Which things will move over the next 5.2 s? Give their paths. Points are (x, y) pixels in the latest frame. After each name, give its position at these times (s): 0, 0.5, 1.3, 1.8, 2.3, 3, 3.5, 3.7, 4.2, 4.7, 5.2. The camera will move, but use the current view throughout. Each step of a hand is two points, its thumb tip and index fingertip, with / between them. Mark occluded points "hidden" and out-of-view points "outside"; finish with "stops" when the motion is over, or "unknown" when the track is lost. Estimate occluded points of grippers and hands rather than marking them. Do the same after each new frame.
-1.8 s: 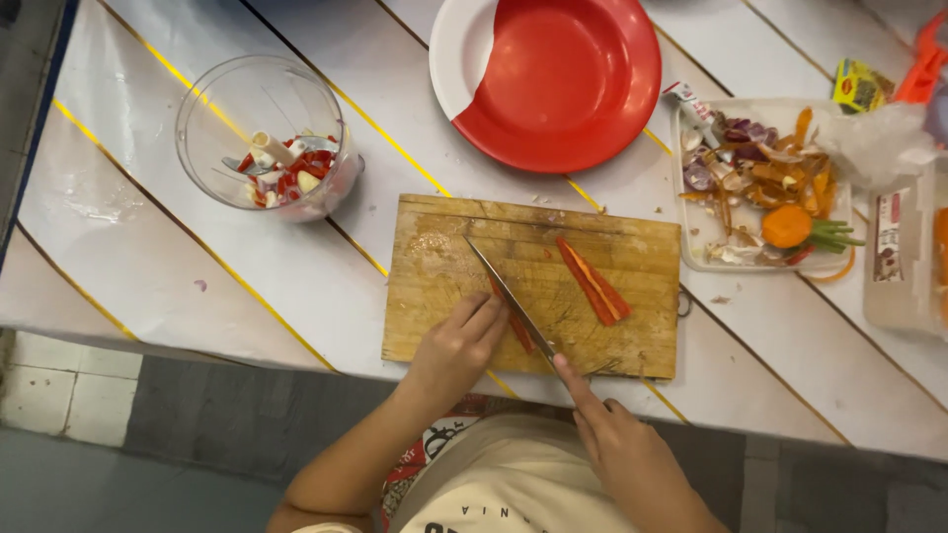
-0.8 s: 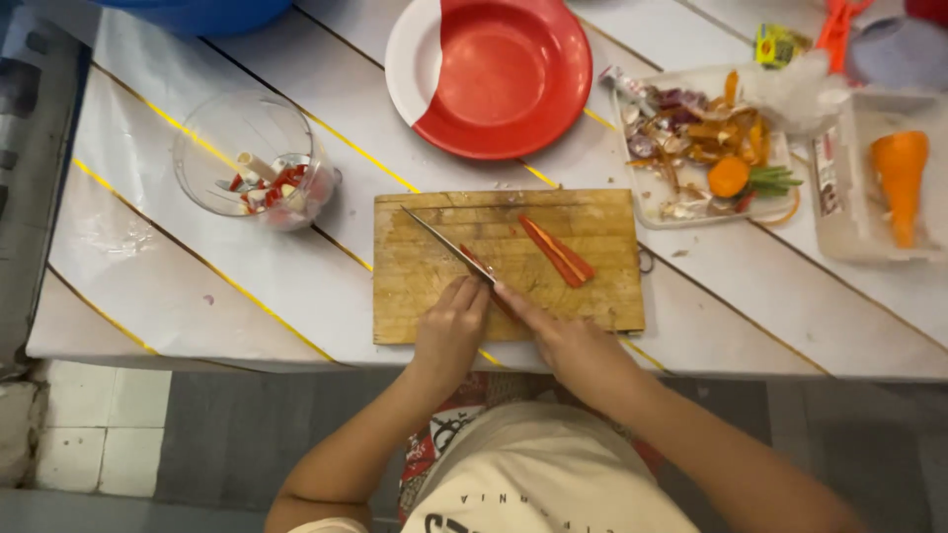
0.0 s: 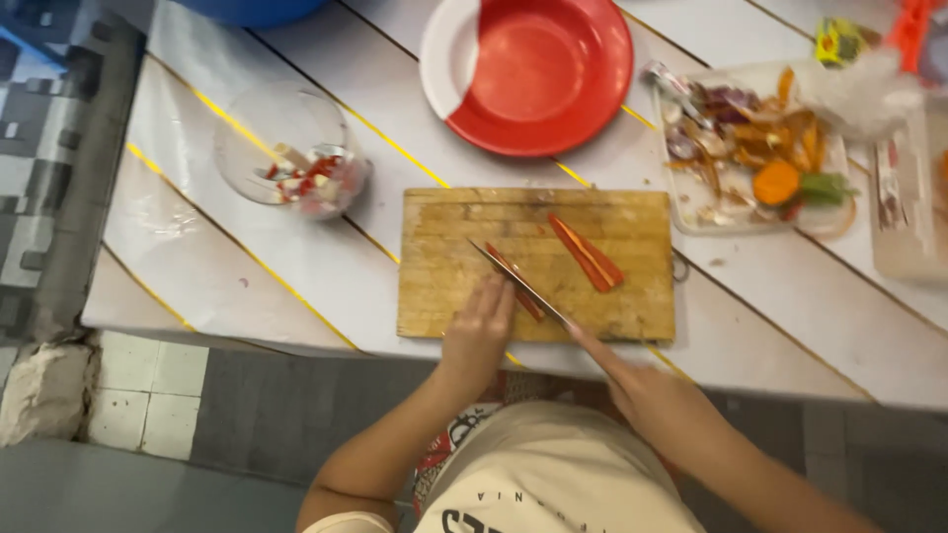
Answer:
kitchen knife with black handle: (539, 301) (519, 278) (561, 314) (590, 299) (573, 304) (575, 311) (572, 308) (567, 304) (584, 313) (539, 285) (567, 313)
narrow red chili pepper strips: (514, 283) (517, 286) (524, 301) (526, 281) (530, 279) (526, 278) (526, 275) (526, 278) (523, 282) (520, 283) (510, 289)
left hand: (499, 306)/(509, 284) (503, 298)/(512, 284) (514, 295)/(512, 293) (527, 290)/(518, 275) (528, 292)/(524, 284) (525, 288)/(518, 284) (525, 284)/(518, 282) (526, 288)/(520, 286) (523, 288)/(517, 285) (526, 289)/(517, 288) (522, 296)/(511, 279)
right hand: (618, 389)/(575, 324) (586, 362)/(555, 303) (618, 388)/(595, 324) (633, 384)/(624, 325) (620, 400)/(602, 340) (631, 408)/(613, 345) (629, 402)/(604, 336) (627, 396)/(599, 335) (636, 411)/(619, 346) (607, 375)/(572, 314) (619, 402)/(599, 337)

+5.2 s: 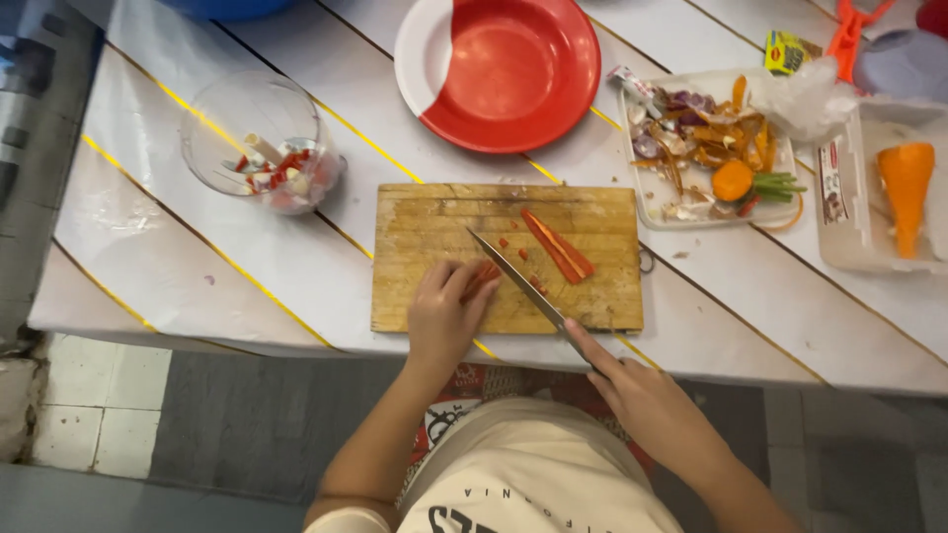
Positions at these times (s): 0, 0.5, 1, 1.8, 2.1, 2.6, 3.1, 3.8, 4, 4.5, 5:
kitchen knife with black handle: (539, 299) (514, 287) (529, 298) (527, 311) (528, 303) (516, 298) (533, 305) (481, 277) (519, 304) (495, 298) (549, 276)
narrow red chili pepper strips: (483, 275) (480, 272) (474, 270) (462, 265) (479, 271) (476, 273) (475, 272) (471, 279) (469, 275) (497, 242) (495, 245)
left hand: (495, 282)/(484, 265) (480, 281)/(475, 285) (471, 280)/(464, 276) (455, 277)/(452, 276) (475, 279)/(467, 275) (471, 279)/(471, 280) (469, 281)/(467, 275) (463, 283)/(459, 287) (461, 285)/(461, 287) (464, 285)/(461, 279) (478, 270)/(484, 255)
right hand: (590, 384)/(570, 321) (572, 369)/(546, 312) (583, 380)/(559, 319) (588, 393)/(558, 329) (582, 385)/(562, 325) (571, 378)/(545, 319) (590, 385)/(563, 324) (547, 360)/(514, 299) (580, 383)/(551, 321) (555, 379)/(526, 321) (593, 359)/(584, 294)

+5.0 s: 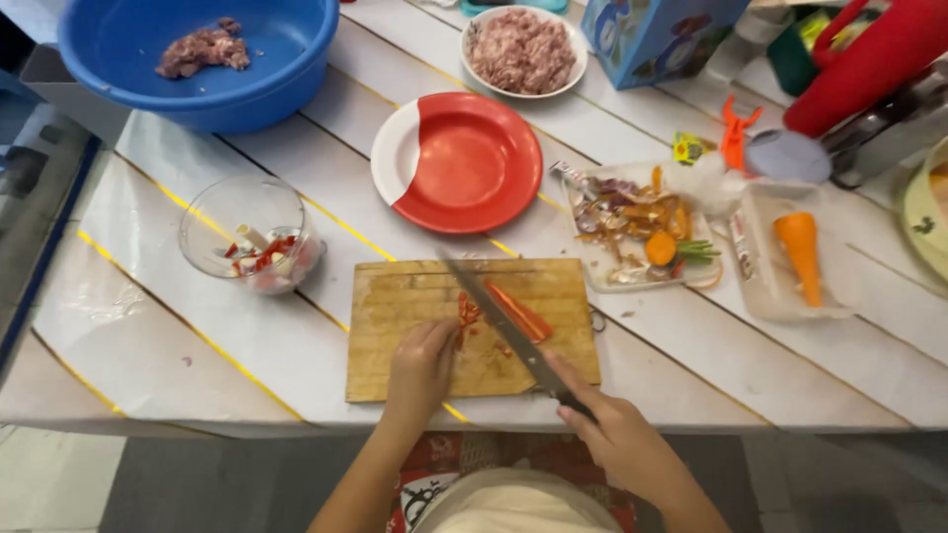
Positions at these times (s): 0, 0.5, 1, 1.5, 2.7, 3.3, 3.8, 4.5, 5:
kitchen knife with black handle: (515, 336) (587, 335) (585, 338) (555, 374) (551, 355) (546, 356) stops
narrow red chili pepper strips: (467, 312) (481, 321) (496, 345) (476, 323) hidden hidden hidden hidden hidden
left hand: (452, 336)/(457, 322) (500, 338)/(475, 288) (496, 335)/(492, 308) (500, 373)/(455, 297) (474, 344)/(481, 326) (462, 358)/(471, 344) (460, 345)/(465, 332) (459, 384)/(458, 344) (451, 382)/(430, 391)
right hand: (561, 410)/(547, 350) (621, 414)/(620, 349) (614, 416)/(616, 354) (595, 455)/(583, 398) (589, 432)/(586, 373) (582, 426)/(578, 370) (578, 430)/(573, 374) (576, 432)/(572, 376) (580, 432)/(580, 370)

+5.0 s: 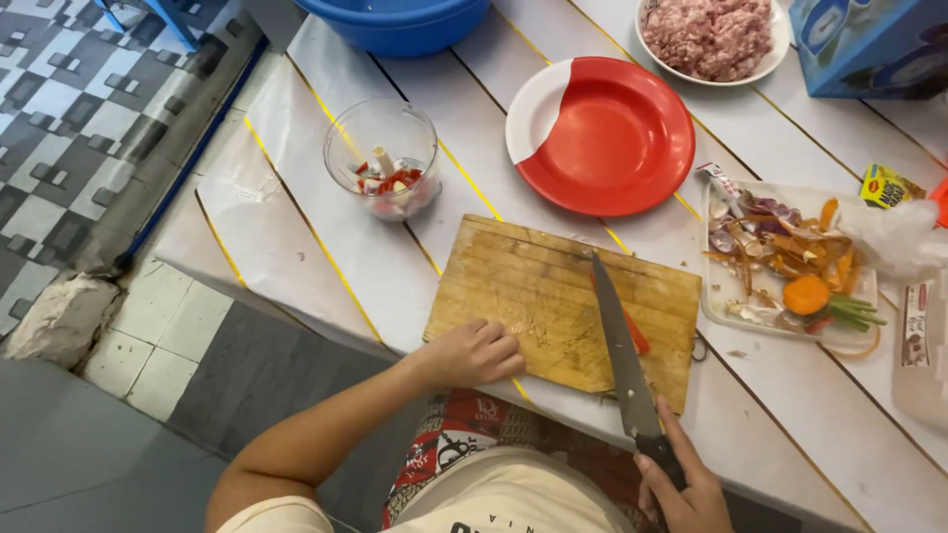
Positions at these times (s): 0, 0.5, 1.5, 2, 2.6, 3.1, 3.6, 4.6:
kitchen knife with black handle: (625, 363) (633, 367) (639, 366) (633, 360) (695, 374) (630, 360) (587, 355) (605, 379)
wide red chili pepper half: (630, 324) (630, 324) (630, 324) (630, 324) (630, 324) (584, 325) (566, 313) (574, 312)
left hand: (526, 360)/(503, 360) (344, 142)/(360, 177) (387, 151)/(408, 112) (469, 345)/(472, 348) (542, 249)/(559, 237) (569, 348)/(586, 338) (554, 348)/(568, 333) (556, 343)/(572, 333)
right hand: (643, 458)/(663, 397) (645, 461)/(666, 401) (653, 465)/(674, 404) (648, 458)/(667, 398) (691, 474)/(720, 419) (642, 455)/(655, 398) (607, 444)/(613, 384) (655, 490)/(632, 419)

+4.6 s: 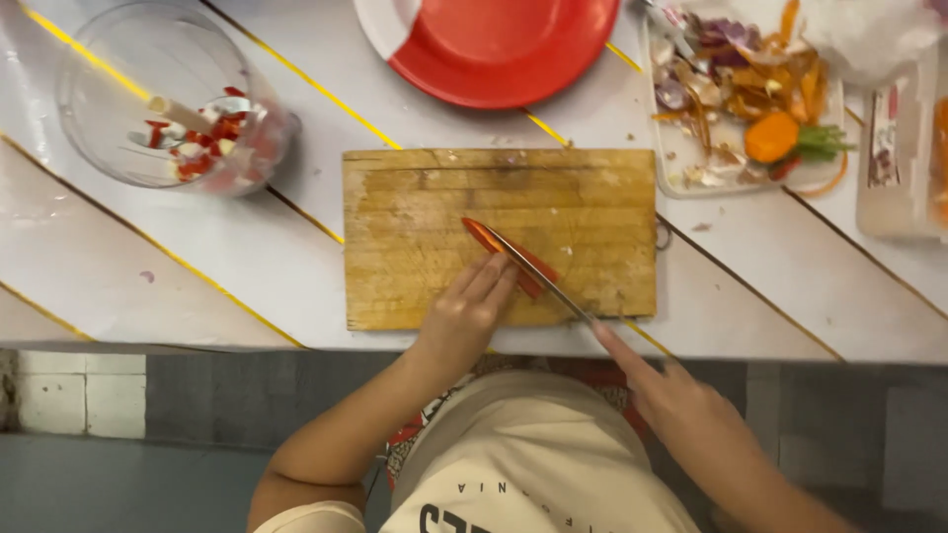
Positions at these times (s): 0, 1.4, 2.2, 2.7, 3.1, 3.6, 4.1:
kitchen knife with black handle: (564, 299) (586, 295) (553, 299) (545, 291) (490, 242) (476, 231) (573, 299)
wide red chili pepper half: (510, 256) (504, 259) (498, 258) (490, 243) (488, 249) (485, 247) (503, 262)
right hand: (638, 398)/(602, 337) (658, 390)/(627, 325) (618, 393)/(590, 334) (628, 389)/(583, 329) (583, 332)/(533, 279) (584, 321)/(524, 260) (655, 394)/(618, 331)

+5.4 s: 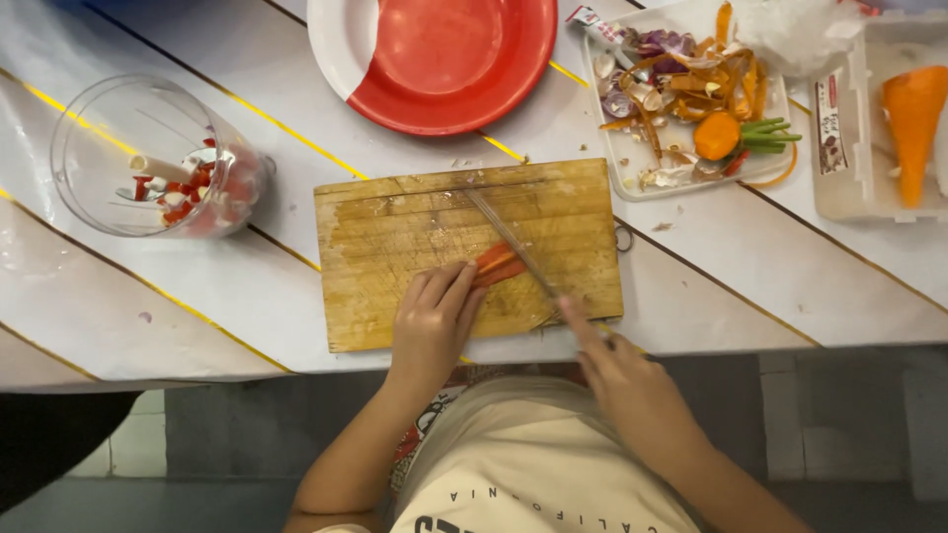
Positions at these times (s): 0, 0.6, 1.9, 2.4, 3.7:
kitchen knife with black handle: (535, 271) (542, 301) (532, 305) (533, 306) (535, 293)
wide red chili pepper half: (492, 266) (480, 266) (467, 266) (465, 267) (459, 276)
left hand: (480, 287)/(473, 266) (483, 276)/(471, 255) (466, 278)/(467, 270) (468, 276)/(464, 272) (461, 288)/(458, 278)
right hand: (580, 362)/(566, 306) (597, 396)/(580, 333) (588, 396)/(566, 334) (595, 399)/(570, 334) (591, 384)/(568, 318)

